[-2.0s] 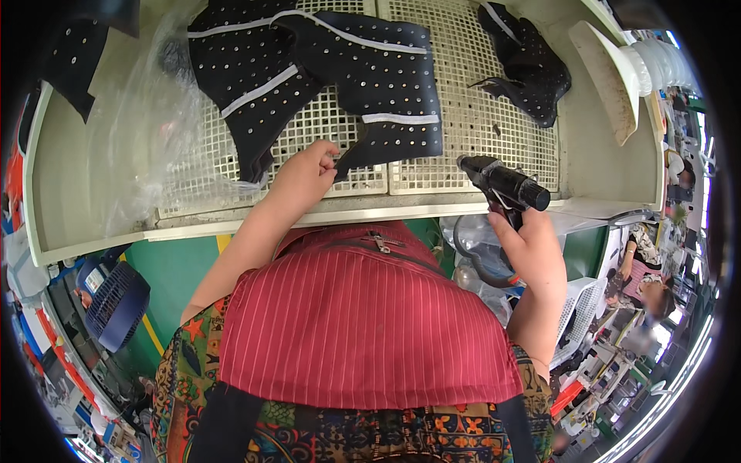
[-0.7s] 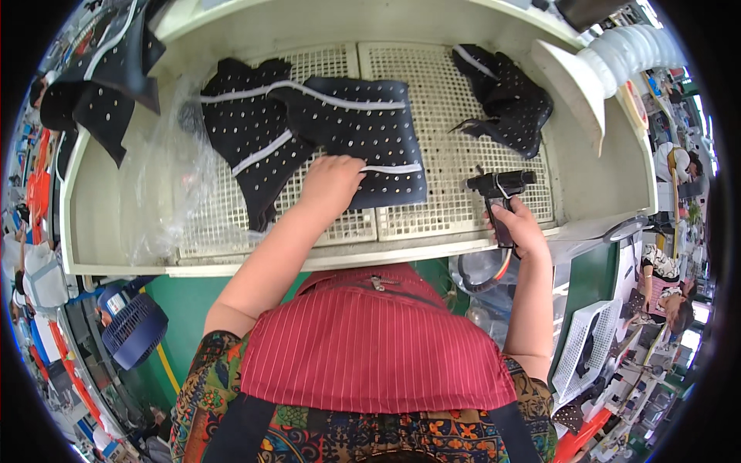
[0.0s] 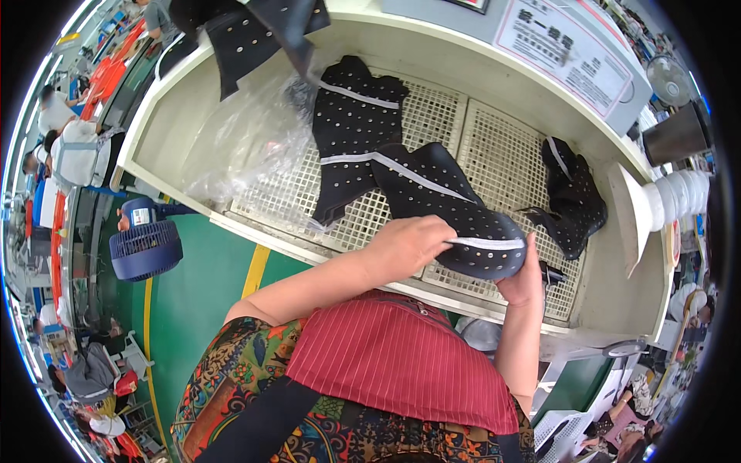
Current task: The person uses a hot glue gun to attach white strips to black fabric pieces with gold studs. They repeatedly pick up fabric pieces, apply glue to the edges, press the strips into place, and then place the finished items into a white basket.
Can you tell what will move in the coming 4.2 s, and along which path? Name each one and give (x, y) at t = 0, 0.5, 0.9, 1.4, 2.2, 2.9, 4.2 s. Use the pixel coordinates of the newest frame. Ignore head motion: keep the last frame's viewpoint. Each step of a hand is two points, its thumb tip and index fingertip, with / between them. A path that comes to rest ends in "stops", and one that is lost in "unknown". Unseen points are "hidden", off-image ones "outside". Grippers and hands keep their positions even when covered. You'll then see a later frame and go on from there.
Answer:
black studded fabric piece with white strips: (446, 208) (450, 251) (434, 432) outside outside hidden hidden
black studded fabric piece with white strips: (353, 127) (353, 127) (353, 127) (353, 127) (353, 127) (353, 127) (397, 133)
left hand: (443, 244)/(449, 235) (392, 268)/(414, 239) (405, 297)/(449, 265) (429, 402)/(461, 396) (406, 403)/(415, 407) (409, 261)/(420, 250) (428, 166)/(429, 164)
right hand: (532, 235)/(501, 228) (470, 279)/(475, 251) (431, 442)/(454, 431) outside outside outside (535, 317)/(536, 310)

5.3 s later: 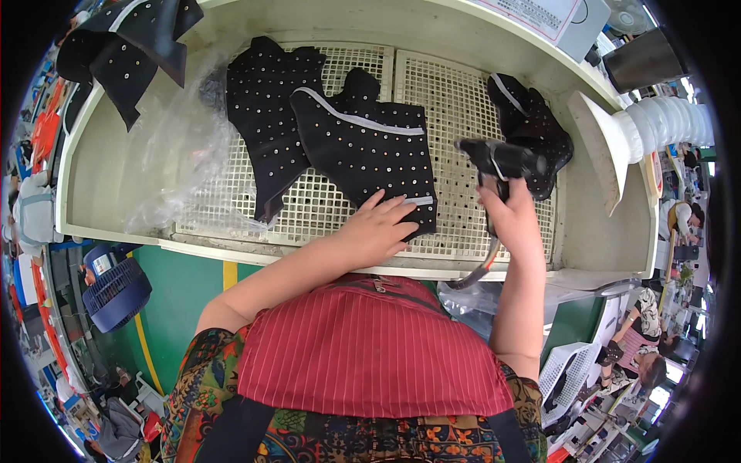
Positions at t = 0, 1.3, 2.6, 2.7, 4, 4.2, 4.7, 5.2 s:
black glue gun: (500, 164) (488, 254) (494, 257) (495, 255) (466, 135) (441, 107) (427, 89) (487, 112)
black studded fabric piece with white strips: (373, 150) (373, 156) (374, 156) (375, 157) (388, 165) stops
left hand: (402, 247)/(414, 227) (361, 207)/(371, 170) (328, 158)/(340, 135) (321, 152)/(336, 125) (355, 142)/(346, 124) (356, 146)/(347, 122) (359, 146)/(350, 122) (357, 141)/(354, 114)
right hand: (486, 190)/(493, 170) (475, 282)/(480, 265) (487, 285)/(492, 268) (487, 283)/(491, 267) (457, 169)/(464, 145) (437, 143)/(442, 117) (428, 123)/(435, 99) (483, 141)/(490, 119)

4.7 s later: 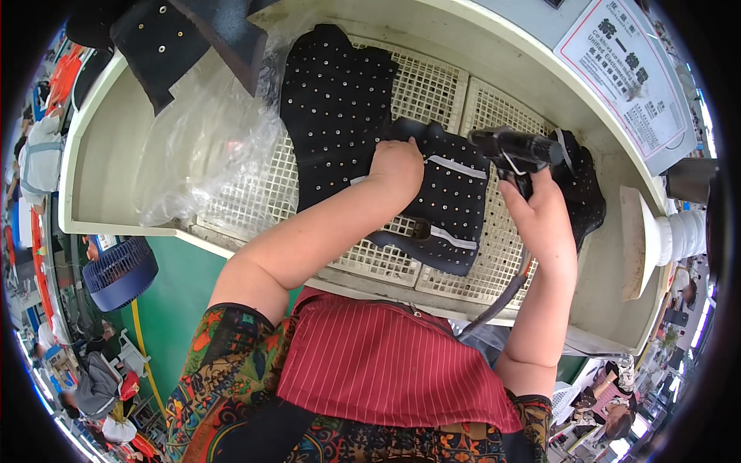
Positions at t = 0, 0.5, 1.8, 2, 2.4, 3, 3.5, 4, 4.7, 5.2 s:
black glue gun: (516, 152) (558, 187) (557, 236) (549, 257) (536, 267) (538, 275) stops
black studded fabric piece with white strips: (440, 194) (445, 196) (439, 193) (441, 187) (481, 204) (519, 384) outside outside outside outside
left hand: (414, 169)/(408, 141) (415, 166)/(418, 136) (455, 208)/(468, 181) (449, 252)/(466, 224) (441, 218)/(450, 208) (467, 318)/(486, 321) (439, 428)/(469, 409) (446, 403)/(460, 399) (453, 420)/(458, 427) (438, 427)/(442, 435)
right hand: (506, 185)/(516, 160) (546, 213)/(556, 190) (545, 249)/(545, 241) (540, 267)/(539, 261) (527, 277)/(524, 269) (480, 391)/(513, 338) (435, 450)/(465, 446) outside outside outside

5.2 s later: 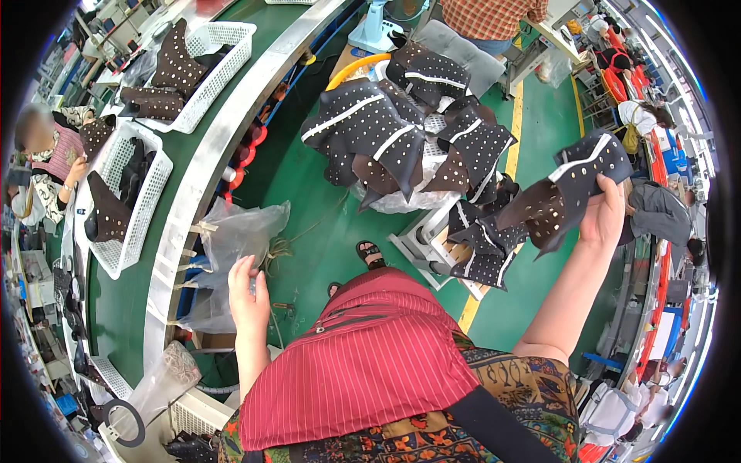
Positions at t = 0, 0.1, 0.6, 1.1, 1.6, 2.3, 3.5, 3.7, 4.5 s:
black studded fabric piece with white strips: (567, 191) (561, 184) (511, 27) (434, 73) (438, 66) hidden hidden hidden hidden
left hand: (258, 277)/(250, 257) (252, 278)/(244, 259) (254, 280)/(243, 263) (269, 283)/(261, 269) (279, 282)/(271, 269) (268, 403)/(255, 406) outside outside outside
right hand: (598, 175)/(601, 151) (590, 151)/(594, 132) (524, 32)/(528, 29) (429, 94)/(424, 91) (417, 81)/(409, 86) (304, 83)/(299, 92) (207, 433)/(208, 434) (241, 445)/(243, 444) outside

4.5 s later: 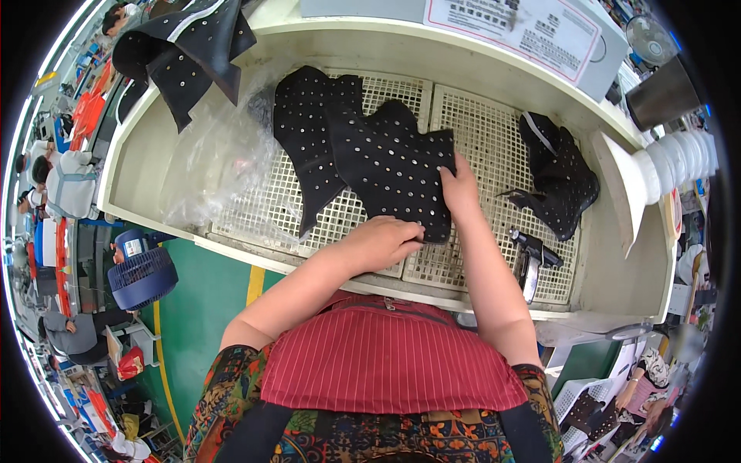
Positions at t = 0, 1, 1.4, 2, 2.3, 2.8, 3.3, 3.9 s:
black glue gun: (534, 255) (537, 258) (535, 257) (522, 211) (466, 139) (498, 160) (519, 183) (504, 241)
plain black studded fabric piece: (394, 168) (408, 191) (412, 195) (412, 191) (409, 190) (410, 189) (414, 194) (413, 197)
left hand: (414, 246)/(419, 232) (381, 161)/(383, 140) (376, 152)/(379, 145) (378, 154)/(376, 146) (379, 155)/(378, 148) (378, 154)/(380, 143) (388, 246)/(375, 231) (387, 259)/(378, 251)
right hand: (443, 169)/(449, 152) (532, 279)/(547, 271) (525, 272)/(525, 269) (511, 244)/(510, 224) (458, 168)/(470, 148) (489, 189)/(499, 169) (509, 210)/(522, 193) (498, 270)/(512, 248)

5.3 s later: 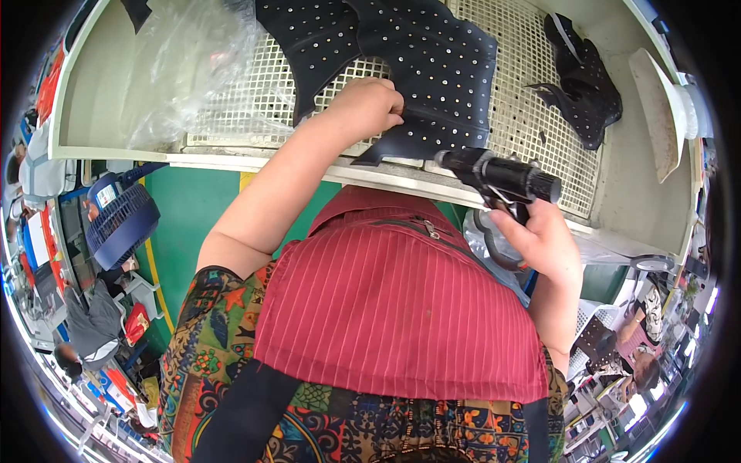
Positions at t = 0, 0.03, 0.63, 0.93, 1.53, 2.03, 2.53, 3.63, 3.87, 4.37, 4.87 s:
black glue gun: (498, 179) (506, 181) (553, 158) (573, 85) (566, 149) (556, 165) hidden (554, 140) (554, 140) hidden hidden
plain black studded fabric piece: (431, 75) (431, 75) (433, 75) (433, 73) (431, 61) (446, 42) (567, 141) (498, 415) (454, 421) (413, 428) (338, 429)
left hand: (398, 121)/(393, 114) (398, 121)/(393, 114) (399, 121)/(378, 112) (387, 107)/(374, 102) (426, 133)/(433, 109) (444, 71)/(445, 61) (513, 135)/(518, 114) (449, 262)/(465, 255) (461, 301)/(476, 294) (464, 351)/(474, 354) (431, 356)/(432, 365)
right hand: (494, 217)/(496, 190) (501, 218)/(502, 192) (544, 194)/(551, 169) (560, 116)/(568, 96) (559, 167)/(558, 158) (558, 178)/(570, 170) (548, 177)/(566, 131) (485, 429)/(503, 420) (452, 422)/(468, 420) (413, 429)/(425, 429) (330, 429)/(339, 433)

